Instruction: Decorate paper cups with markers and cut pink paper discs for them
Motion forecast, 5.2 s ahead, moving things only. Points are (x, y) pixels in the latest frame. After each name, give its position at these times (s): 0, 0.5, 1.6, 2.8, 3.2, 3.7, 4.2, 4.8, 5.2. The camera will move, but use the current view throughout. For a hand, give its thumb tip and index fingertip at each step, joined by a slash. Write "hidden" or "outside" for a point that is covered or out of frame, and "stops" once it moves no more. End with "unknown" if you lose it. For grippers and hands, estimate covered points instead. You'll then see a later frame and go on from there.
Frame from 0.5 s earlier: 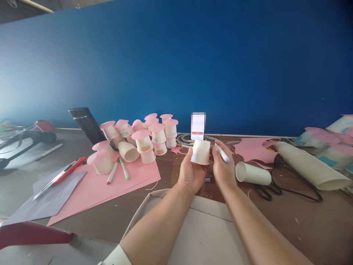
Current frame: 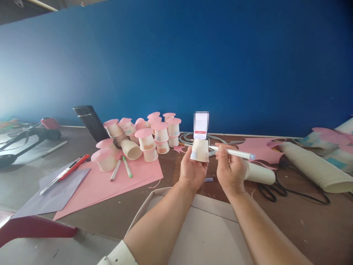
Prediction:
white marker with blue end: (234, 152) (229, 153) (229, 154) (229, 152) (228, 153) (227, 153) (238, 151) (229, 156) (225, 155)
left hand: (191, 146)/(197, 144) (192, 146)/(199, 145) (195, 146)/(201, 145) (195, 147)/(201, 145) (194, 146)/(201, 145) (194, 147)/(202, 146) (190, 146)/(199, 146) (205, 153)/(201, 146) (207, 155)/(204, 147)
right hand: (222, 148)/(217, 145) (217, 149)/(213, 147) (217, 148)/(214, 143) (217, 148)/(214, 146) (216, 149)/(214, 147) (214, 149)/(212, 148) (228, 145)/(227, 139) (216, 149)/(215, 144) (212, 150)/(211, 147)

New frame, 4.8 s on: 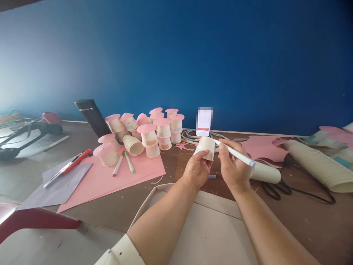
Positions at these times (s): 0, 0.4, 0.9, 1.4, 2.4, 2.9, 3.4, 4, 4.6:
white paper cup with blue marks: (206, 148) (206, 147) (206, 148) (205, 148) (204, 148) (209, 147) (213, 146) (208, 150) (206, 149)
white marker with blue end: (235, 153) (231, 152) (230, 152) (232, 152) (237, 151) (230, 150) (232, 153) (225, 152) (237, 151)
left hand: (209, 150)/(205, 143) (211, 152)/(207, 144) (212, 152)/(208, 144) (209, 151)/(206, 144) (208, 151)/(204, 144) (218, 155)/(215, 144) (222, 159)/(220, 149) (202, 146)/(204, 144) (206, 150)/(203, 143)
right hand: (221, 146)/(220, 141) (217, 146)/(216, 144) (216, 146)/(215, 144) (218, 146)/(216, 144) (225, 143)/(222, 139) (219, 142)/(222, 140) (217, 145)/(214, 141) (212, 145)/(211, 142) (224, 145)/(222, 140)

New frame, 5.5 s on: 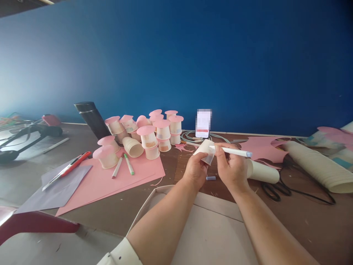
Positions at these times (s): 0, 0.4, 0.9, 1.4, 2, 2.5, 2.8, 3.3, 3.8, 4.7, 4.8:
white marker with blue end: (232, 151) (231, 150) (232, 151) (231, 151) (237, 151) (234, 151) (232, 150) (230, 151) (239, 152) (222, 152) (220, 152)
left hand: (207, 153)/(207, 146) (208, 153)/(207, 146) (206, 153)/(205, 146) (203, 152)/(201, 146) (206, 152)/(205, 145) (206, 153)/(204, 145) (205, 152)/(204, 146) (205, 152)/(203, 146) (200, 150)/(201, 145) (185, 142)/(201, 141) (184, 142)/(201, 140)
right hand: (218, 147)/(216, 146) (218, 147)/(215, 146) (218, 147)/(215, 146) (217, 148)/(216, 147) (222, 146)/(220, 145) (219, 146)/(218, 146) (218, 147)/(216, 148) (215, 148)/(214, 149) (229, 142)/(230, 139) (210, 147)/(214, 140) (209, 149)/(211, 141)

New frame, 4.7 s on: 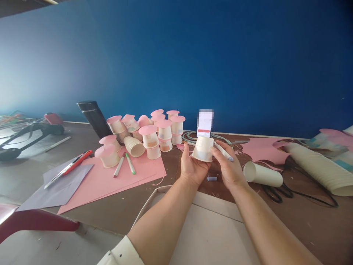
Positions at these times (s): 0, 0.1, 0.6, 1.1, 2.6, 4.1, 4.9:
white paper cup with blue marks: (204, 149) (203, 149) (205, 148) (211, 144) (208, 140) (211, 141) (211, 143)
white marker with blue end: (224, 152) (222, 153) (223, 154) (230, 154) (232, 151) (237, 149) (236, 149)
left hand: (186, 142)/(203, 141) (186, 142)/(203, 141) (187, 142)/(207, 141) (212, 151)/(212, 146) (204, 146)/(207, 144) (203, 146)/(207, 147) (201, 147)/(205, 147)
right hand: (212, 148)/(216, 141) (210, 150)/(213, 141) (212, 152)/(211, 141) (218, 146)/(218, 142) (217, 149)/(215, 147) (221, 147)/(220, 147) (220, 148)/(219, 147)

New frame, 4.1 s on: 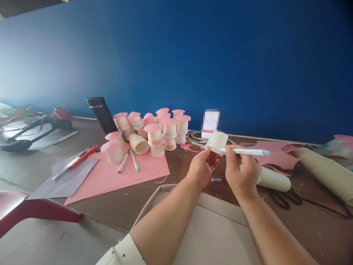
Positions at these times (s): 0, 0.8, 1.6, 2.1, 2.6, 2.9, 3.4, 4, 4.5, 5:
left hand: (209, 147)/(213, 147) (206, 147)/(211, 147) (206, 148)/(210, 149) (204, 148)/(207, 150) (203, 147)/(207, 150) (203, 148)/(206, 150) (203, 148)/(206, 149) (211, 150)/(214, 149) stops

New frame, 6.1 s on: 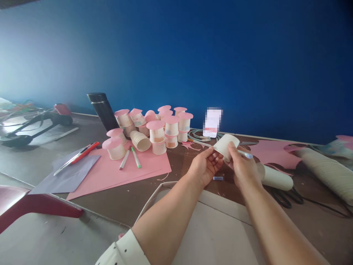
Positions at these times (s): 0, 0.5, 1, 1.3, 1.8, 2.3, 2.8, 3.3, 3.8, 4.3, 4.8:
white paper cup with blue marks: (226, 146) (218, 143) (219, 143) (218, 143) (219, 143) (219, 144) (218, 144) (218, 144) (222, 147) (216, 144) (216, 143)
white marker with blue end: (244, 154) (250, 152) (245, 150) (240, 151) (250, 150) (246, 150) (251, 150) (247, 150) (242, 152) (257, 150) (240, 149)
left hand: (213, 148)/(216, 150) (210, 147)/(213, 146) (212, 147)/(215, 146) (211, 148)/(214, 147) (210, 147)/(212, 147) (209, 148)/(212, 147) (208, 148)/(209, 148) (207, 148)/(208, 148) (209, 149)/(210, 150) (212, 149)/(213, 148) (212, 148)/(213, 148)
right hand: (229, 144)/(226, 145) (238, 145)/(234, 138) (229, 146)/(227, 146) (227, 147)/(224, 147) (234, 145)/(230, 146) (230, 146)/(228, 147) (236, 145)/(232, 147) (231, 145)/(229, 148) (232, 142)/(229, 145) (244, 143)/(243, 136) (228, 146)/(224, 145)

